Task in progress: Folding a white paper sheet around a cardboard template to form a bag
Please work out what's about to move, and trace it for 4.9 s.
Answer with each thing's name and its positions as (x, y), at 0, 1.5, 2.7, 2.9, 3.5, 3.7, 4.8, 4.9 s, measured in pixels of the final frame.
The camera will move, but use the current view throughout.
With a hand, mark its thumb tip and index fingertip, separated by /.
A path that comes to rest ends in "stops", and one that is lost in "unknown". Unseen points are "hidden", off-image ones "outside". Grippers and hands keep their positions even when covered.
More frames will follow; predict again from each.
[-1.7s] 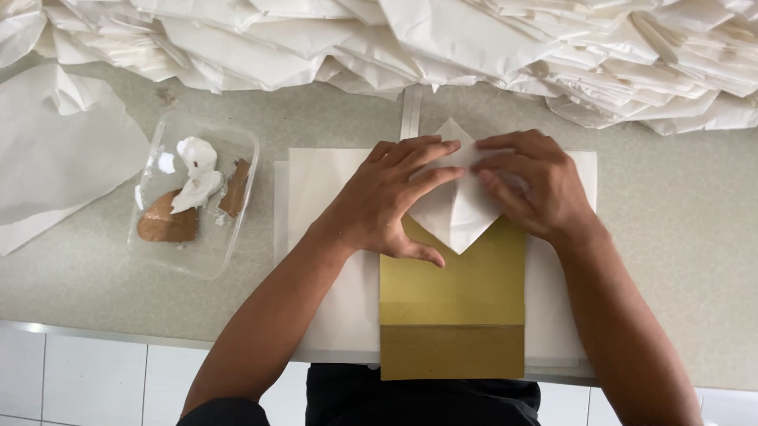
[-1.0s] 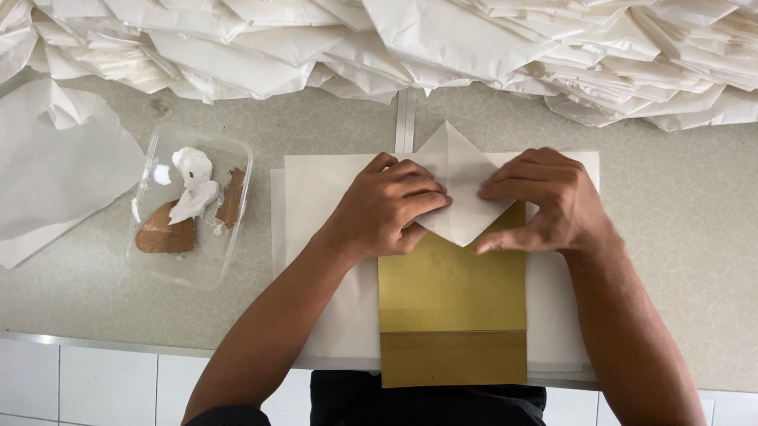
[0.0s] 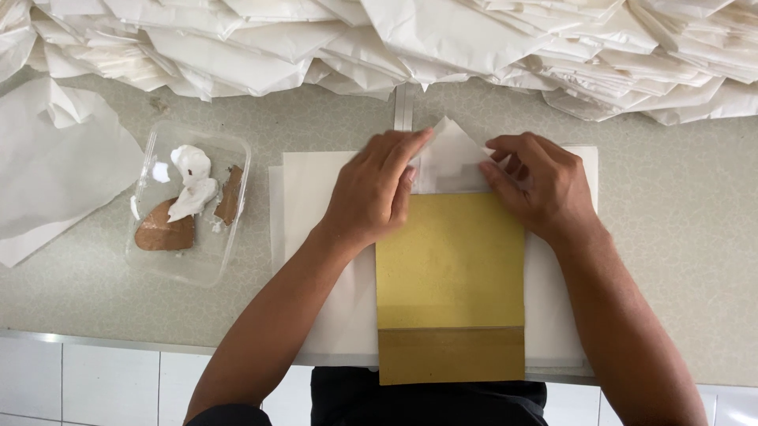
folded white paper bag: (450, 163) (439, 164) (429, 169) stops
left hand: (408, 168)/(433, 133) (397, 165)/(400, 167) (417, 134)/(412, 128) (417, 123)/(417, 120) (416, 118)/(425, 110) (414, 118)/(422, 109) (426, 118)/(420, 103) (425, 117)/(418, 104)
right hand: (484, 163)/(491, 149) (496, 152)/(494, 169) (485, 156)/(477, 164) (490, 155)/(481, 163) (483, 158)/(479, 172) (480, 166)/(476, 156) (486, 158)/(481, 155) (486, 158)/(481, 155)

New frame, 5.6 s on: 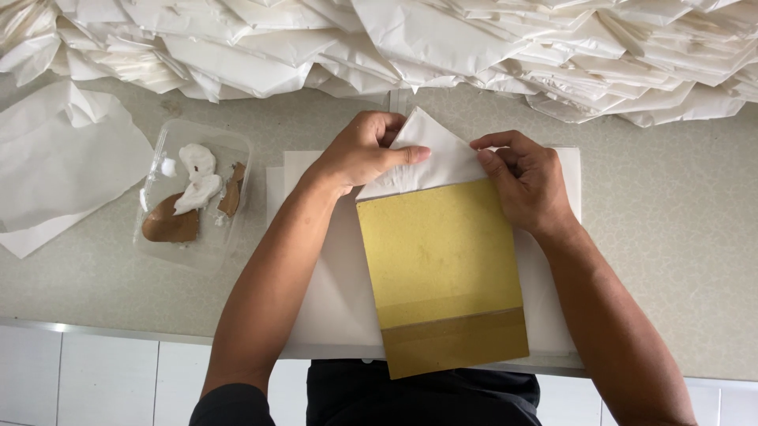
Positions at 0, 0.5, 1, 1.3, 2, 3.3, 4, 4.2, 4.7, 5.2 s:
folded white paper bag: (431, 157) (435, 152) (436, 149) (437, 149) (437, 156) (436, 159) (437, 173) (436, 178) (443, 180) (448, 172)
left hand: (428, 158)/(422, 143) (431, 141)/(421, 142) (423, 174)/(399, 128) (419, 179)/(404, 154) (412, 173)/(416, 180) (417, 178)/(426, 176) (420, 183)/(416, 195) (422, 198)/(419, 196) (408, 197)/(424, 208) (415, 201)/(447, 189)
right hand: (482, 152)/(475, 151) (493, 147)/(484, 140) (490, 147)/(480, 144) (475, 149)/(478, 143) (476, 163)/(468, 164) (461, 178)/(462, 177) (477, 166)/(464, 173) (454, 149)/(455, 155) (425, 120)/(420, 107) (434, 106)/(439, 106)

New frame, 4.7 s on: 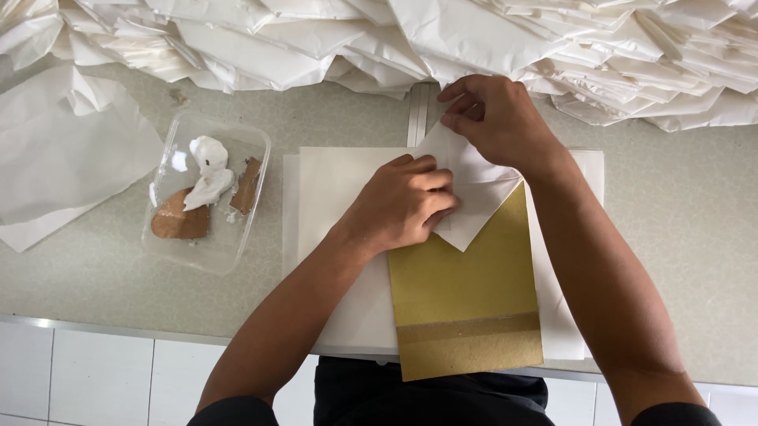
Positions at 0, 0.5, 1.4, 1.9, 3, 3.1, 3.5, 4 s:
left hand: (429, 198)/(445, 210) (434, 202)/(468, 190) (444, 198)/(465, 196) (444, 201)/(457, 170) (443, 200)/(460, 173) stops
right hand: (448, 119)/(443, 105) (457, 105)/(463, 105) (465, 156)/(475, 151) (486, 133)/(487, 115) (483, 150)/(484, 137) (483, 144)/(481, 134) (478, 124)/(461, 108) (461, 102)/(452, 96)

